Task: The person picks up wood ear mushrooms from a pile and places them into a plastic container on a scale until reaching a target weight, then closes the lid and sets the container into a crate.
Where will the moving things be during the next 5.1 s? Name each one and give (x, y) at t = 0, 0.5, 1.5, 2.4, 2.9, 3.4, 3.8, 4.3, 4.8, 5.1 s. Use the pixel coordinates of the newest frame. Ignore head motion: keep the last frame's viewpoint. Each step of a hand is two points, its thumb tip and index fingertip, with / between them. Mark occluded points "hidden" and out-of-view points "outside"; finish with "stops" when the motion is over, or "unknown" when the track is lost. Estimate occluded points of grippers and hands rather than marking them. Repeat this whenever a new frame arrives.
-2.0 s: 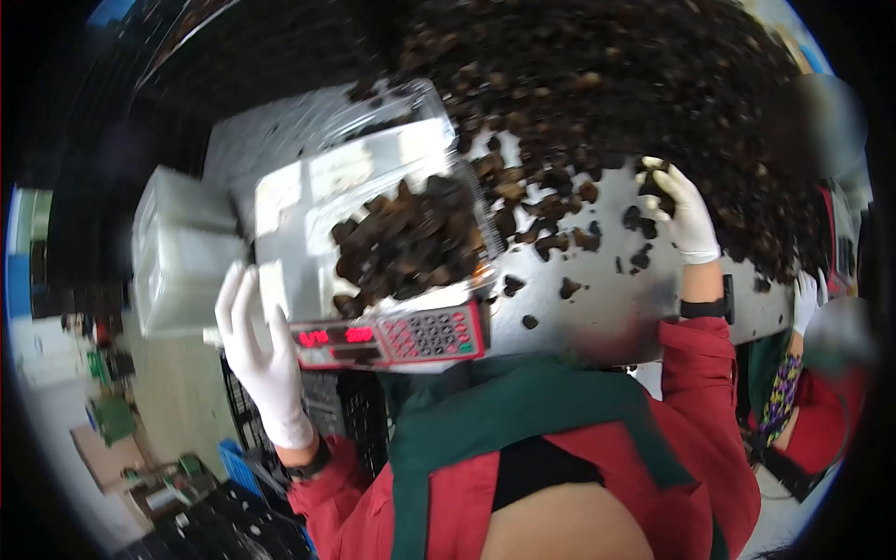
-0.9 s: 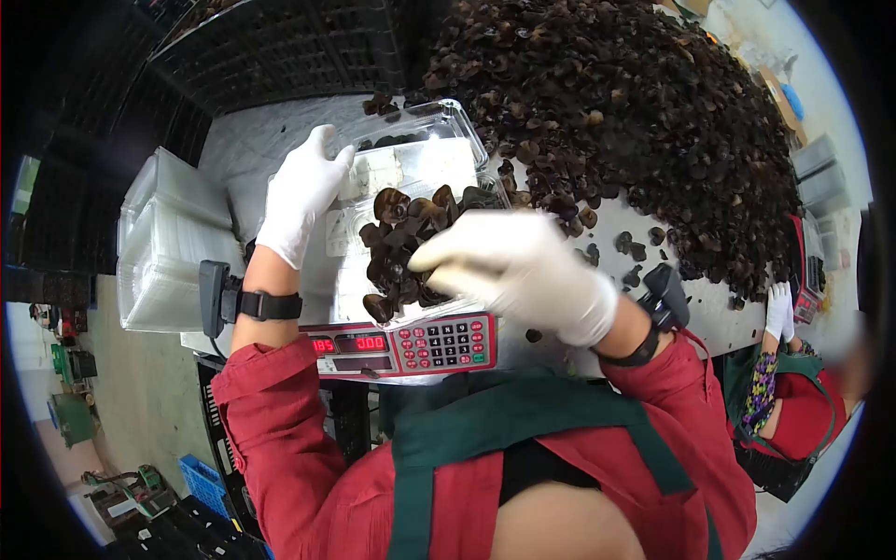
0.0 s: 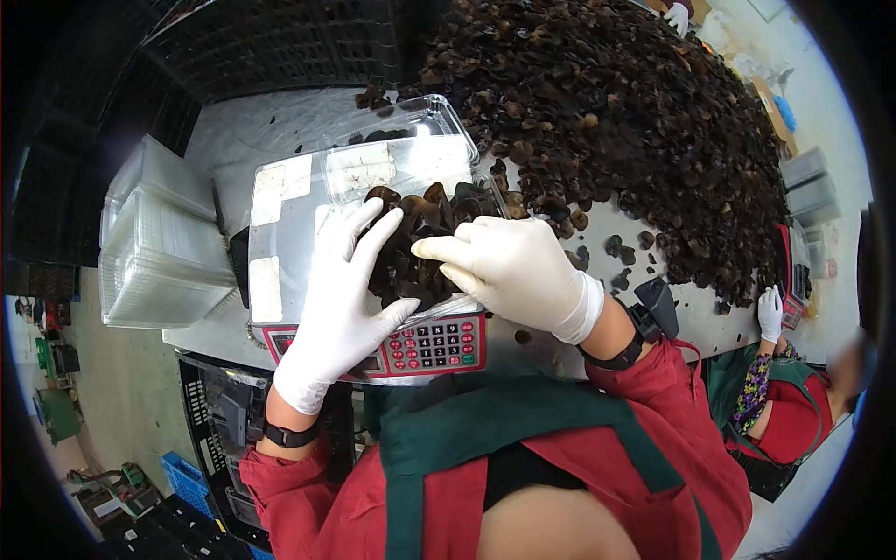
clear plastic clamshell container: (420, 227) (420, 227) (414, 227) (444, 262) (276, 442) (270, 432) hidden hidden hidden hidden
clear plastic clamshell container: hidden hidden hidden hidden hidden hidden hidden (132, 195) (370, 225) (371, 218)
left hand: (401, 305)/(401, 212) (390, 278)/(396, 255) (333, 159)/(306, 122) (381, 354)/(353, 302) (258, 478)/(247, 446) (198, 393)/(174, 382) (130, 292)/(117, 291) (186, 289)/(181, 272) (410, 313)/(416, 282) (421, 315)/(429, 279)
right hand: (451, 266)/(432, 251) (467, 267)/(474, 265) (553, 242)/(535, 235) (522, 289)/(528, 306) (390, 425)/(378, 421) (475, 357)/(461, 357) (537, 343)/(520, 339) (578, 249)/(569, 238) (464, 201)/(471, 180) (535, 156)/(534, 146)

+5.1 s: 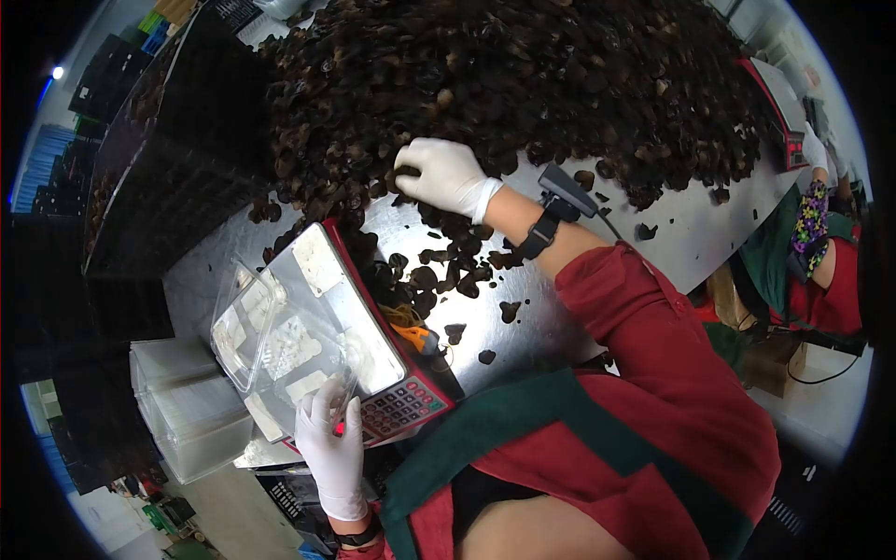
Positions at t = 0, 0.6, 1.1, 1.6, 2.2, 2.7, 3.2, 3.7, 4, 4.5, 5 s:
clear plastic clamshell container: (287, 340) (287, 347) (307, 337) stops
handful of wood ear mushrooms: (406, 175) (421, 151) (413, 161) (286, 345) (333, 349) (333, 349) (333, 349) (333, 349) (333, 349) (333, 349) hidden
handful of wood ear mushrooms: hidden hidden hidden hidden hidden hidden (434, 224) (472, 184) (466, 183) (304, 319) (336, 318)
left hand: (353, 404)/(337, 379) (308, 427)/(286, 405) (303, 414)/(287, 393) (289, 403)/(259, 401) (311, 441)/(291, 442) (309, 421)/(287, 404) (303, 385)/(292, 367) (308, 386)/(292, 366) (311, 398)/(287, 375) (286, 413)/(233, 391) (306, 411)/(264, 390)
right hand: (398, 183)/(396, 172) (411, 161)/(407, 144) (374, 172)/(366, 177) (271, 394)/(269, 379) (323, 382)/(294, 355) (539, 338)/(529, 331) (448, 257)/(418, 204) (457, 189)/(453, 182) (458, 166)/(424, 162) (284, 365)/(273, 357) (343, 278)/(314, 248)

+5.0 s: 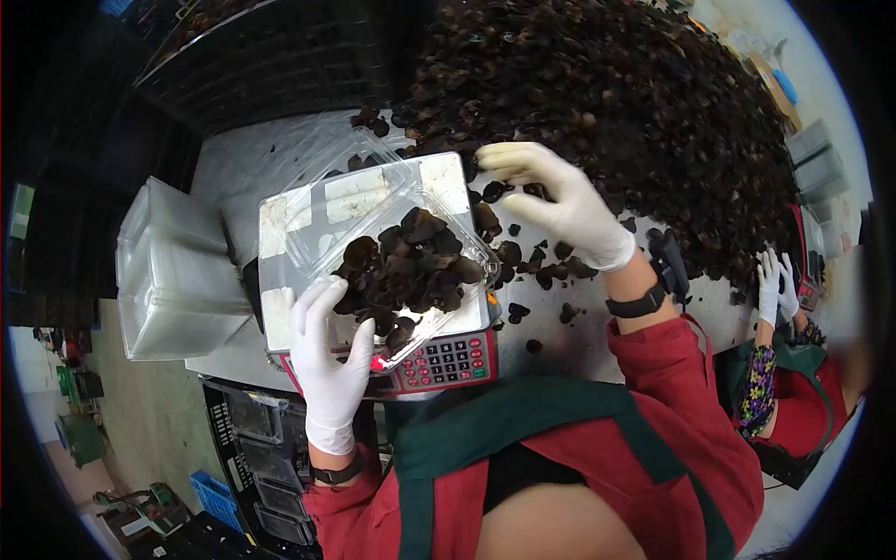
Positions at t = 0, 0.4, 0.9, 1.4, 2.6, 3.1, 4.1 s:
handful of wood ear mushrooms: hidden (602, 230) (609, 237) (616, 217) (550, 183) (591, 163) (411, 251)
left hand: (365, 327)/(340, 282) (403, 312)/(412, 268) (440, 270)/(446, 257) (414, 283)/(420, 271) (418, 280)/(412, 281) (410, 285)/(417, 280) (384, 329)/(337, 280)
right hand: (510, 206)/(493, 167) (597, 239)/(605, 207) (603, 242)/(609, 228) (612, 219)/(617, 203) (550, 189)/(557, 169) (576, 161)/(579, 152) (432, 273)/(423, 221)

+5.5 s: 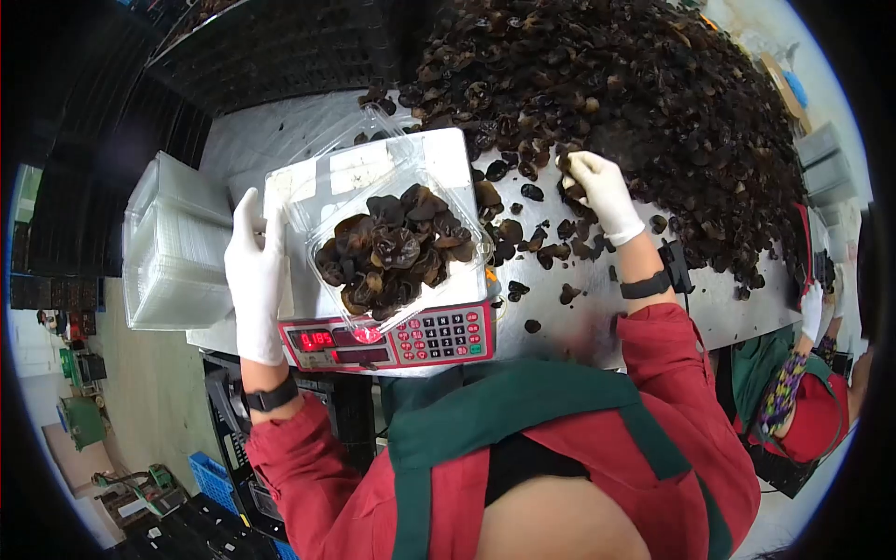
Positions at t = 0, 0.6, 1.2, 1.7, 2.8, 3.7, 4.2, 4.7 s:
clear plastic clamshell container: (386, 235) (386, 235) (386, 235) (386, 235) (386, 235) (386, 235) (386, 236) (392, 253)
few wood ear mushrooms: (571, 179) (427, 206) hidden hidden hidden hidden hidden hidden
left hand: (280, 218)/(255, 193) (273, 241)/(242, 206) (344, 264)/(362, 245) (374, 227)/(386, 217) (386, 237)/(394, 226) (218, 125)/(216, 96) (302, 202)/(276, 175) (361, 332)/(312, 283)
right hand: (568, 158)/(561, 165) (440, 210)/(425, 191) (399, 225)/(374, 205) (414, 221)/(382, 188) (419, 228)/(403, 200) (442, 208)/(432, 173) (478, 240)/(476, 205) (483, 244)/(462, 206)

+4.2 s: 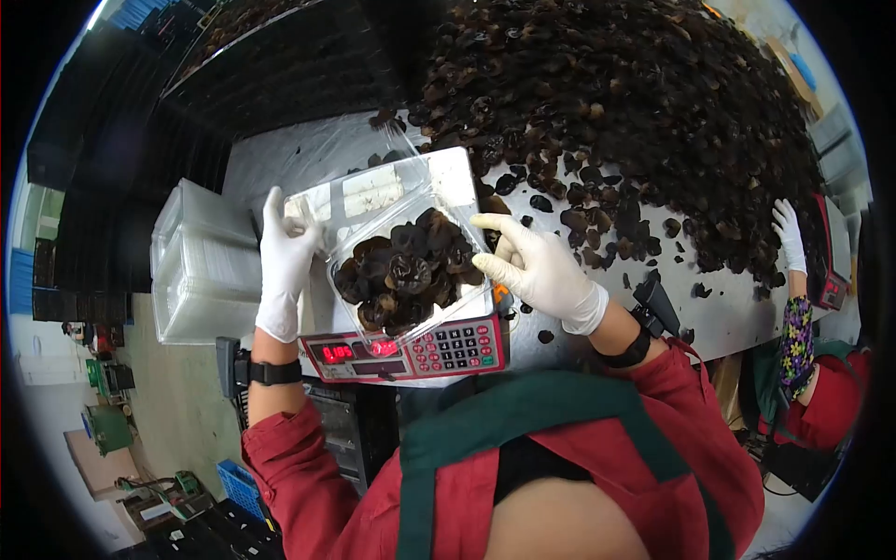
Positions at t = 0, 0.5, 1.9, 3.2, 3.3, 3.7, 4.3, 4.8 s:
clear plastic clamshell container: (396, 256) (402, 271) (294, 489) hidden hidden hidden hidden hidden
clear plastic clamshell container: hidden hidden hidden (352, 229) (372, 234) (380, 237) (390, 239) (390, 239)
handful of wood ear mushrooms: hidden hidden hidden hidden hidden (589, 181) (569, 180) (402, 229)
left hand: (318, 226)/(292, 200) (375, 346)/(329, 302) (312, 472)/(311, 475) (389, 320)/(394, 300) (412, 318)/(417, 292) (426, 319)/(430, 290) (392, 333)/(393, 297) (414, 328)/(415, 307)
right hand: (480, 258)/(479, 224) (485, 261)/(467, 224) (468, 356)/(440, 326) (606, 211)/(623, 173) (597, 196)/(608, 171) (582, 183)/(588, 177) (565, 165)/(560, 165) (418, 231)/(416, 228)

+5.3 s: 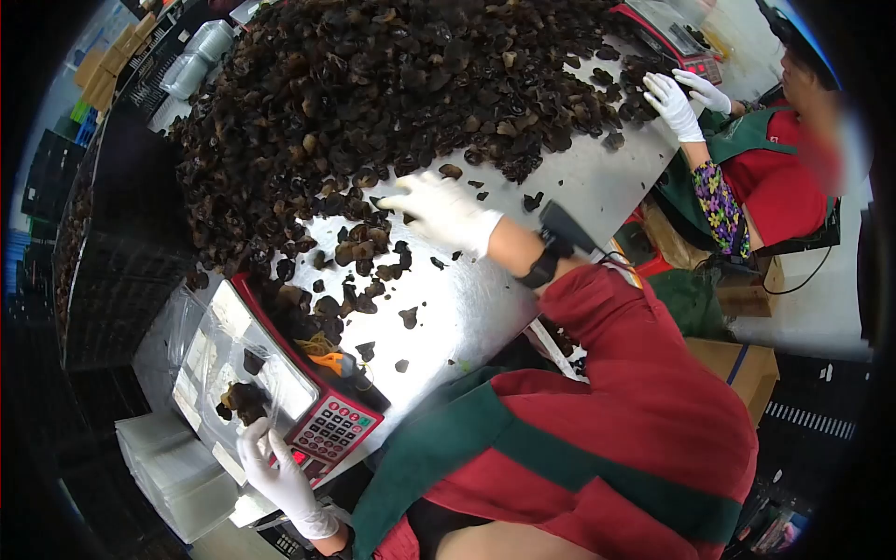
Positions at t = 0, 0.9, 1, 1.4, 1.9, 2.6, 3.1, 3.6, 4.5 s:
handful of wood ear mushrooms: hidden (363, 205) (361, 213) (335, 208) (212, 287) (247, 395) stops
left hand: (270, 436)/(261, 423) (389, 265)/(387, 246) (393, 268)/(386, 258) (407, 277)/(400, 270) (207, 418)/(214, 404) (229, 423)/(196, 390) (231, 416)/(205, 398) (235, 407)/(209, 397) (235, 408)/(214, 396)
right hand: (404, 225)/(383, 208) (378, 208)/(368, 193) (373, 217)/(364, 207) (343, 209)/(328, 197) (212, 298)/(210, 283) (520, 261)/(502, 232) (541, 238)/(530, 237) (519, 209)/(509, 203) (488, 168)/(491, 156)

